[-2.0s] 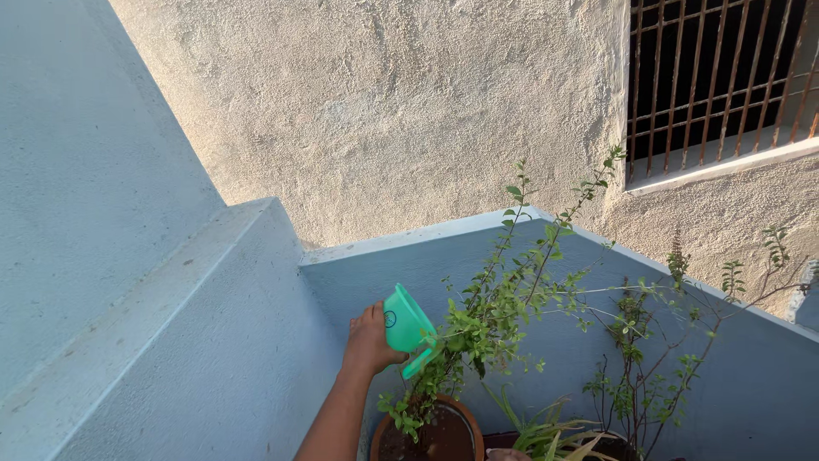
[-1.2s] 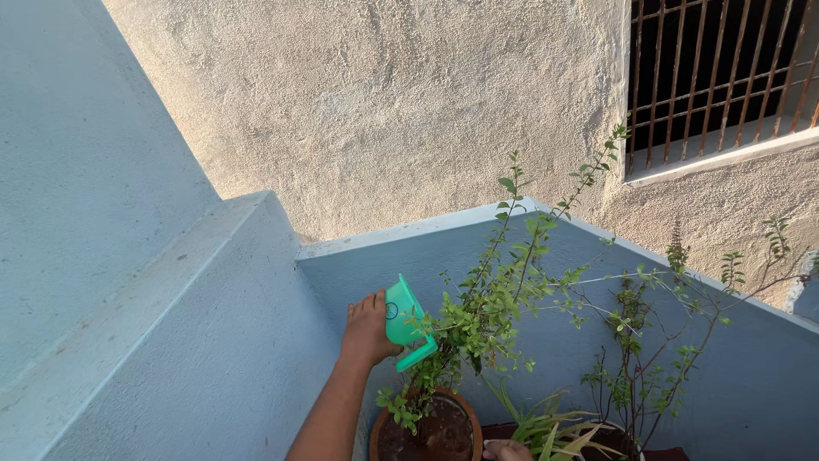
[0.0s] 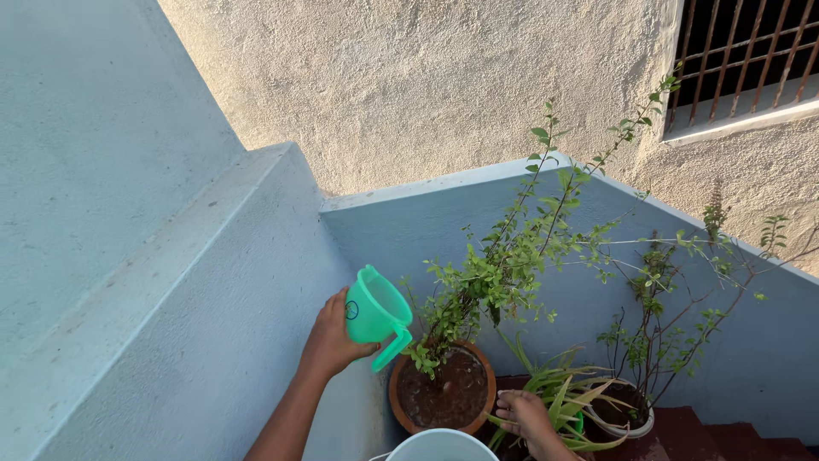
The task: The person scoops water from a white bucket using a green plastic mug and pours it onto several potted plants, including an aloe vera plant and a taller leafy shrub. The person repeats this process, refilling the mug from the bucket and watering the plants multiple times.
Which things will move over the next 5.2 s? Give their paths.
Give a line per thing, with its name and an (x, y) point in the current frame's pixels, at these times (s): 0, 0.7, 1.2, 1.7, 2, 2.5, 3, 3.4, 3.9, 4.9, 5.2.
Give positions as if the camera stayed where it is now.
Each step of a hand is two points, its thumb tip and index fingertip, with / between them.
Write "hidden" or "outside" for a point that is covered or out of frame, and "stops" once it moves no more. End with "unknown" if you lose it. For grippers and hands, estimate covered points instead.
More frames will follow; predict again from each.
green plastic mug: (375, 310) (362, 327) (366, 329) (370, 329) (370, 329) (355, 371) (419, 446) outside outside outside outside
left hand: (379, 348)/(343, 287) (359, 372)/(334, 305) (360, 372)/(339, 305) (360, 372)/(342, 304) (362, 370)/(341, 305) (379, 402)/(320, 368) outside/(398, 435) outside outside outside outside
right hand: (505, 394)/(504, 398) (505, 396)/(505, 399) (505, 397)/(505, 399) (506, 397)/(506, 400) (505, 397)/(505, 399) (500, 399)/(499, 401) (446, 432)/(451, 449) (439, 460)/outside outside outside outside

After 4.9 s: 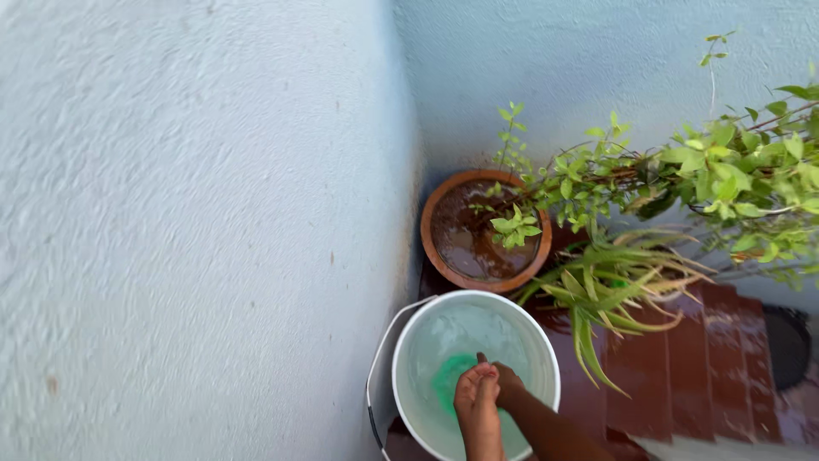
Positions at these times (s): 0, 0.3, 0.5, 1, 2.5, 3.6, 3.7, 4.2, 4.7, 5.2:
green plastic mug: (453, 379) (482, 399) (523, 443) outside outside outside outside outside outside outside
left hand: (489, 373)/(488, 370) (460, 423)/(441, 415) outside/(461, 454) outside outside outside outside outside outside outside
right hand: (477, 384)/(478, 361) (513, 407)/(518, 368) outside/(574, 407) outside outside outside outside outside outside outside

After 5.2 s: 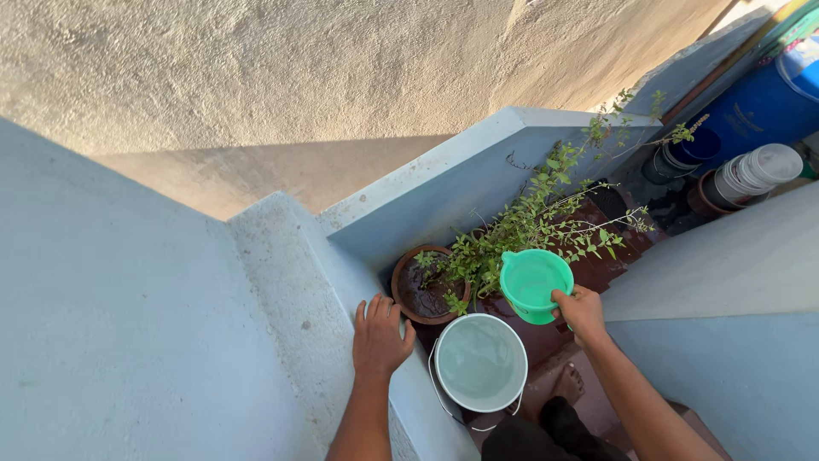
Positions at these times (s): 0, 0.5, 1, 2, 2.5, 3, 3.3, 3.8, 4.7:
green plastic mug: (535, 284) (532, 281) (529, 282) (506, 284) (496, 287) (478, 294) (473, 295) (476, 293) (509, 286)
left hand: (407, 321)/(394, 307) (412, 321)/(396, 276) (415, 318)/(390, 273) (415, 319)/(387, 273) (413, 320)/(387, 275) stops
right hand: (552, 293)/(551, 296) (549, 293)/(547, 295) (545, 294)/(543, 295) (523, 295)/(520, 296) (511, 298)/(511, 299) (494, 303)/(493, 303) (488, 303)/(487, 303) (491, 302)/(490, 302) (524, 295)/(523, 297)

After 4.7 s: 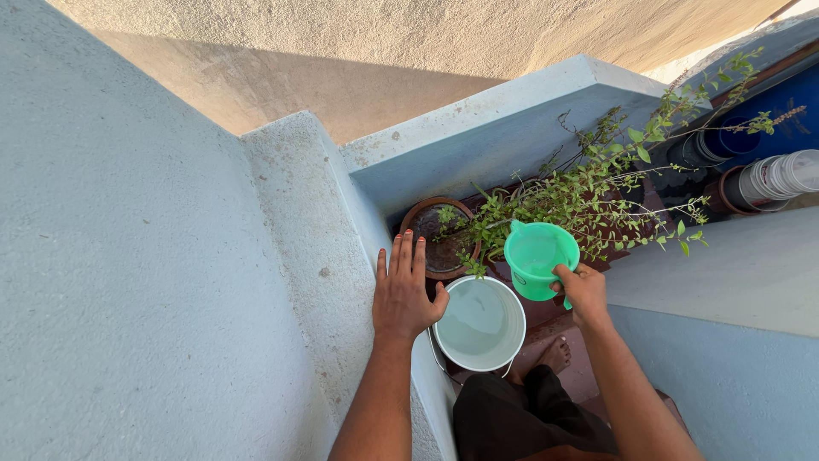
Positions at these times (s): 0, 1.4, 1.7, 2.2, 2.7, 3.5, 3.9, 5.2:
green plastic mug: (540, 259) (605, 256) (573, 258) (520, 256) (497, 261) (501, 261) (509, 259) (571, 261)
left hand: (436, 286)/(417, 238) (434, 283)/(415, 240) (435, 284)/(416, 242) (434, 285)/(416, 247) (434, 284)/(416, 250) (430, 284)/(415, 261) (428, 286)/(417, 268) (432, 287)/(418, 269)
right hand: (556, 270)/(554, 272) (621, 267)/(618, 269) (590, 268)/(588, 270) (537, 264)/(536, 266) (515, 270)/(514, 269) (518, 268)/(518, 268) (523, 267)/(523, 267) (587, 265)/(586, 268)

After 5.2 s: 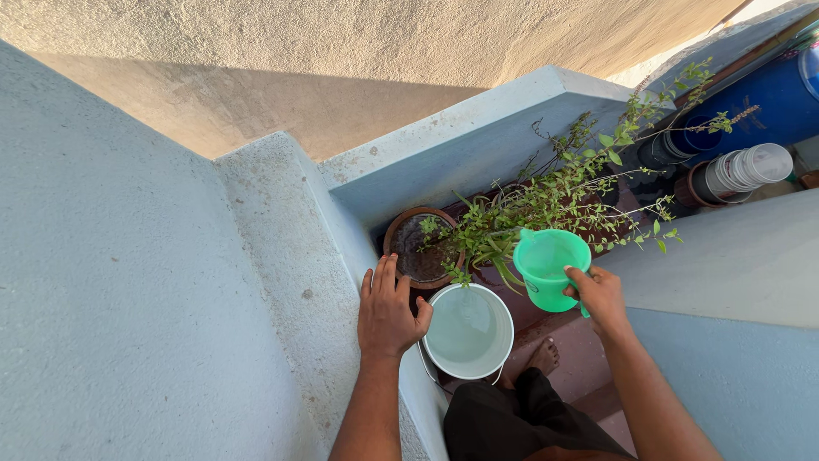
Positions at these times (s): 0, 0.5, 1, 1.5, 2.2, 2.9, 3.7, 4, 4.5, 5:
green plastic mug: (552, 266) (604, 263) (637, 260) (667, 291) (756, 245) (728, 190) (710, 155) (709, 152) (711, 146) (696, 159)
left hand: (417, 300)/(403, 283) (417, 299)/(404, 281) (416, 298)/(401, 281) (417, 298)/(404, 282) (588, 360)/(557, 324) (650, 344)/(607, 325) (671, 287)/(626, 268) (667, 285)/(622, 267) (669, 289)/(624, 269) (685, 277)/(642, 255)
right hand: (568, 270)/(567, 273) (623, 265)/(620, 273) (667, 274)/(662, 276) (701, 306)/(687, 297) (800, 253)/(797, 236) (759, 182)/(756, 171) (736, 147)/(731, 138) (735, 142)/(732, 132) (735, 134)/(733, 125) (714, 146)/(707, 144)

